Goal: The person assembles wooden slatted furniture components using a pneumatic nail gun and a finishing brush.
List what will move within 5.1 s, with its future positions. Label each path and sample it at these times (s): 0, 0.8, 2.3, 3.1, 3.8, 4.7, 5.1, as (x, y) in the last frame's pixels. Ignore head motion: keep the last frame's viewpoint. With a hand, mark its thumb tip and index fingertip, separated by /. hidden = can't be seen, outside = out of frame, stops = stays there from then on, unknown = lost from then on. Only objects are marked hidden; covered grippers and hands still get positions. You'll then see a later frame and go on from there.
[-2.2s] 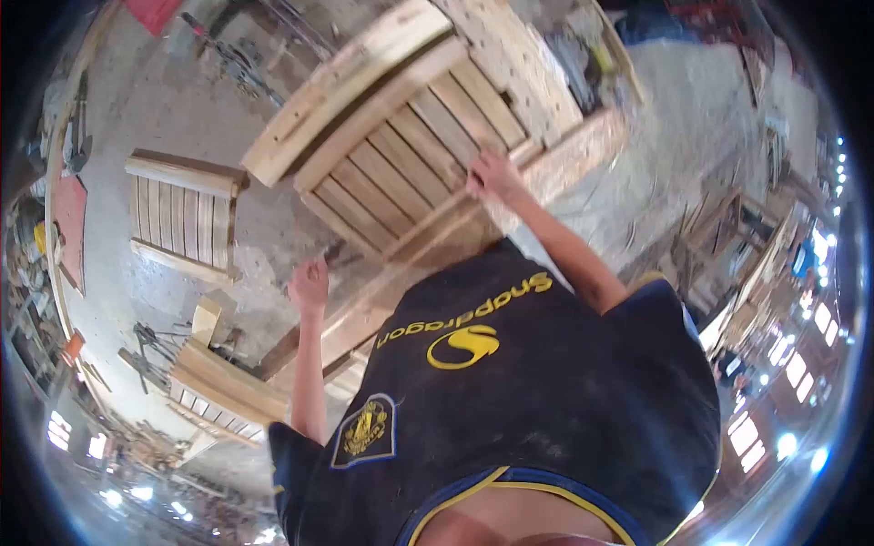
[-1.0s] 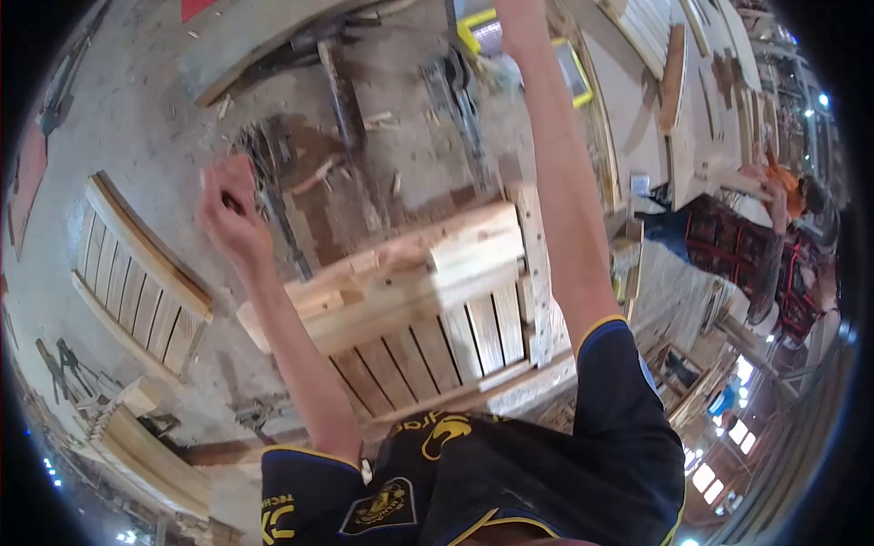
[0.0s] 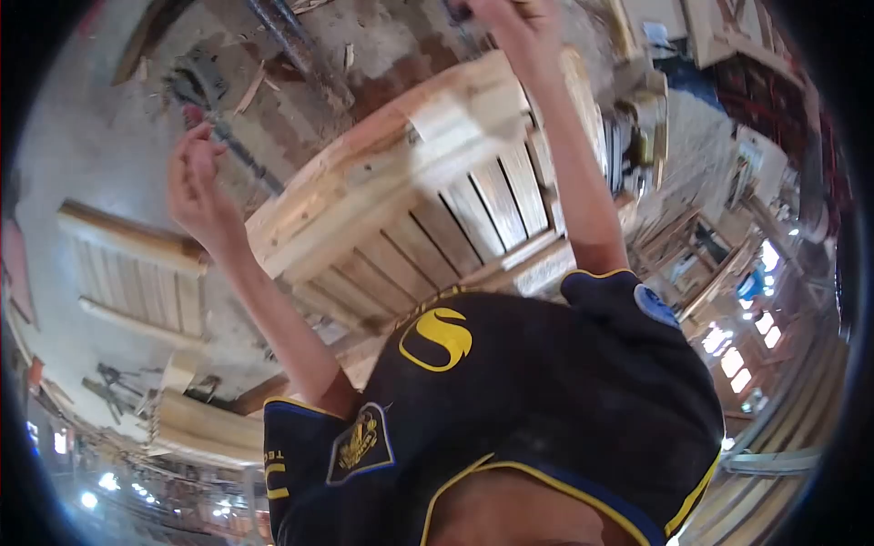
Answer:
pneumatic nail gun: (639, 134) (642, 151) (517, 269) (406, 331) (360, 359) (417, 381) (439, 375)
red-handled toggle clamp: (290, 337) (291, 324) (294, 324) (286, 337) (283, 357) hidden hidden
left hand: (184, 169)/(206, 155) (298, 352)/(301, 349) (282, 359)/(283, 351) (285, 353)/(283, 341) (287, 372)/(293, 368) stops
right hand: (509, 7)/(508, 7) (649, 150)/(650, 143) (506, 250)/(514, 250) (394, 315)/(405, 302) (355, 345)/(364, 327) (447, 367)/(431, 359) (473, 361)/(453, 349)

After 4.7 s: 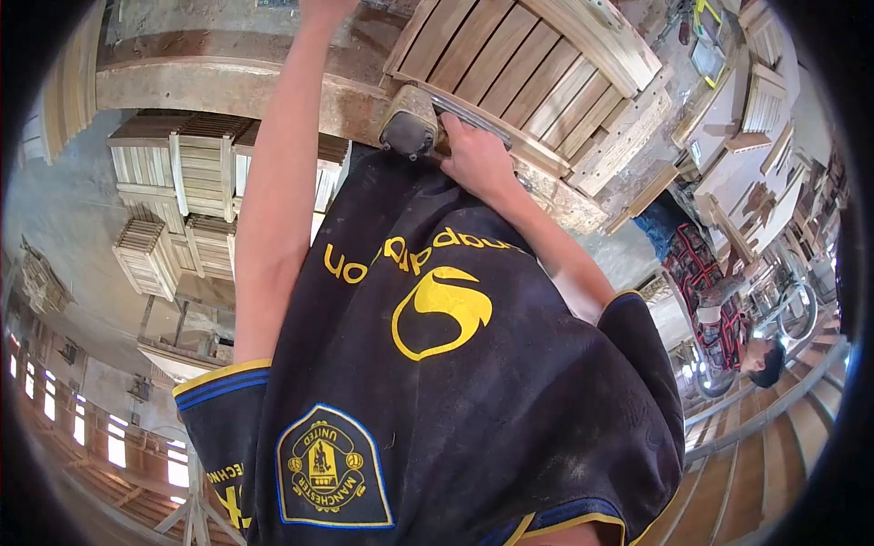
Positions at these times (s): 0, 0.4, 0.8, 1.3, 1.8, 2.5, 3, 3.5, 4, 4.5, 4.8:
pneumatic nail gun: (423, 126) (452, 142) (479, 150) (498, 159) (541, 180) (577, 195) (588, 196) (654, 194) (648, 182) stops
dark-handled toggle clamp: hidden hidden hidden hidden hidden hidden hidden (729, 72) (728, 43) (717, 34) (702, 28)
right hand: (444, 156)/(450, 127) (475, 174)/(476, 142) (496, 182)/(501, 152) (512, 190)/(517, 158) (545, 206)/(555, 181) (571, 217)/(582, 201) (580, 219)/(588, 207) (659, 192)/(655, 194) (693, 70)/(680, 60) (727, 48)/(718, 39) unknown

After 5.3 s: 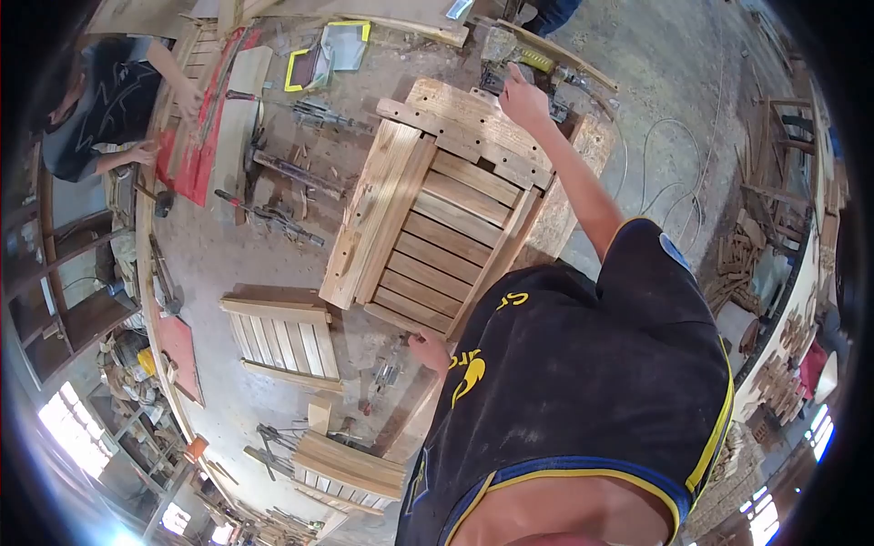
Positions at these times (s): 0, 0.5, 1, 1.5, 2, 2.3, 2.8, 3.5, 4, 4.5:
slatted wooden panel: (444, 239) (444, 239) (443, 241) (427, 281) (350, 465) (354, 487) (345, 481) stops
slatted wooden panel: (280, 339) (280, 339) (280, 339) (280, 339) (280, 339) (280, 339) (280, 339) (280, 339) (280, 339) (289, 360)
left hand: (421, 329)/(416, 335) (418, 338)/(414, 348) (404, 296)/(393, 317) (395, 368)/(394, 351) (373, 512)/(374, 506) (384, 520)/(391, 519) (394, 499)/(396, 502) (395, 493)/(395, 500) (336, 387)/(317, 394) (331, 395)/(308, 402)
right hand: (502, 92)/(508, 90) (496, 89)/(508, 86) (521, 246)/(524, 241) (475, 203)/(475, 188) (310, 445)/(309, 426) (305, 492)/(297, 474) (297, 458)/(290, 462) (295, 456)/(281, 459) (476, 352)/(480, 344) (359, 386)/(364, 378)

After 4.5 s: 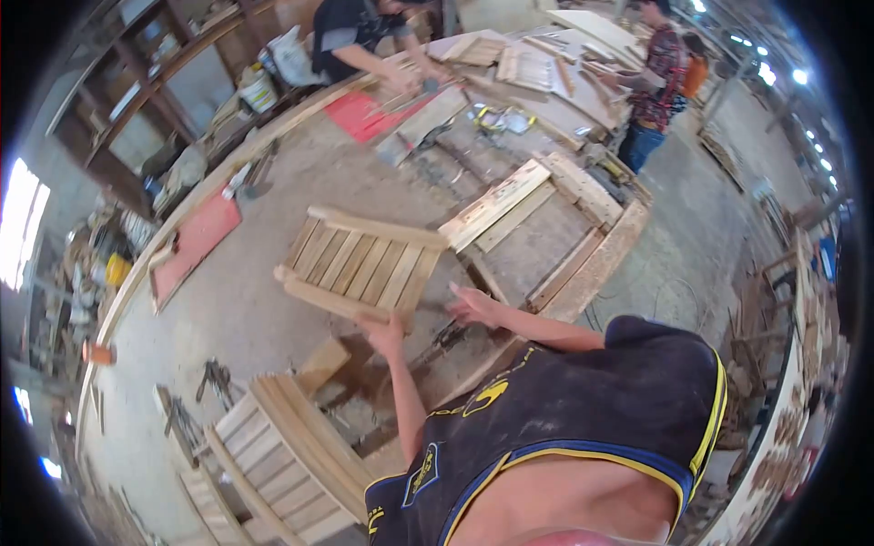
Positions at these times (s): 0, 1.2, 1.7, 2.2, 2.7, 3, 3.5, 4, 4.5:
slatted wooden panel: (362, 269) (540, 246) (542, 243) (539, 248) (537, 247) (542, 239) (539, 249) stops
red-handled toggle clamp: (444, 339) (444, 339) (444, 339) (449, 341) (471, 311) (483, 302) (469, 288) (453, 273) (453, 273)
left hand: (394, 312)/(354, 314) (506, 258)/(485, 272) (513, 291)/(497, 296) (429, 328)/(424, 338) (457, 306)/(457, 310) (485, 288)/(481, 297) (408, 152)/(393, 151) (423, 136)/(425, 140) (449, 165)/(454, 173)
right hand: (456, 289)/(452, 299) (578, 241)/(574, 236) (576, 248)/(575, 243) (573, 251)/(574, 247) (574, 253)/(572, 247) (576, 246)/(577, 241) (485, 104)/(485, 105) (487, 116)/(492, 127) (501, 140)/(502, 141)

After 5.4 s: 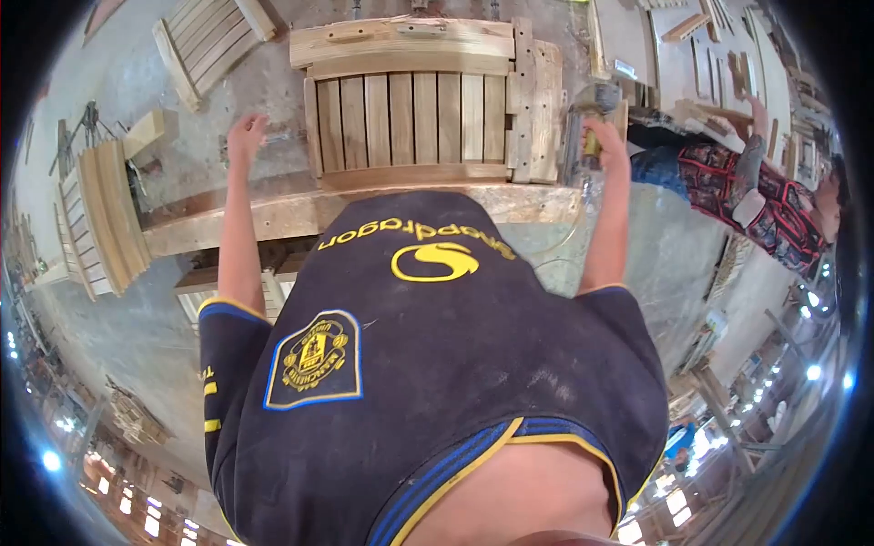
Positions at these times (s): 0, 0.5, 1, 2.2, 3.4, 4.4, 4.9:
pneumatic nail gun: (590, 120) (529, 90) (523, 87) (395, 73) (342, 199) (386, 197) (428, 192)
red-handled toggle clamp: (257, 141) (260, 137) (260, 137) (236, 150) hidden hidden hidden
left hand: (266, 116)/(264, 119) (252, 117)/(255, 116) (251, 116)/(254, 117) (248, 116)/(251, 116) (240, 120)/(242, 131) (240, 118)/(244, 124) unknown
right hand: (583, 120)/(585, 122) (518, 89)/(521, 92) (513, 87)/(516, 92) (388, 78)/(396, 76) (372, 205)/(364, 185) (418, 210)/(401, 185) unknown

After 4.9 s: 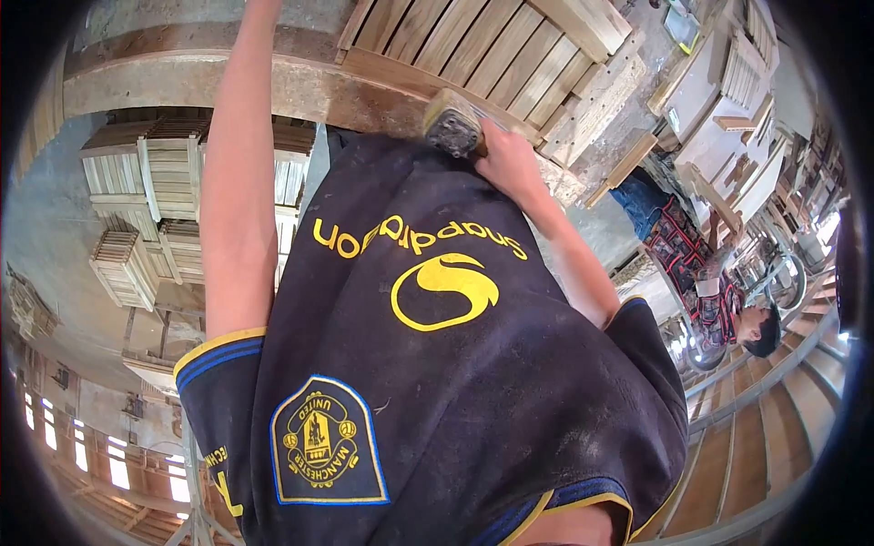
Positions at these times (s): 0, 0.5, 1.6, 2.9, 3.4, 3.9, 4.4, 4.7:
pneumatic nail gun: (482, 134) (515, 146) (626, 164) hidden (619, 147) (619, 147) (619, 147) hidden
slatted wooden panel: (471, 55) (471, 55) (471, 55) (471, 55) (471, 55) (483, 36) (527, 6) hidden
short wooden spacer block: (355, 25) (355, 25) (355, 25) (355, 25) outside outside outside hidden

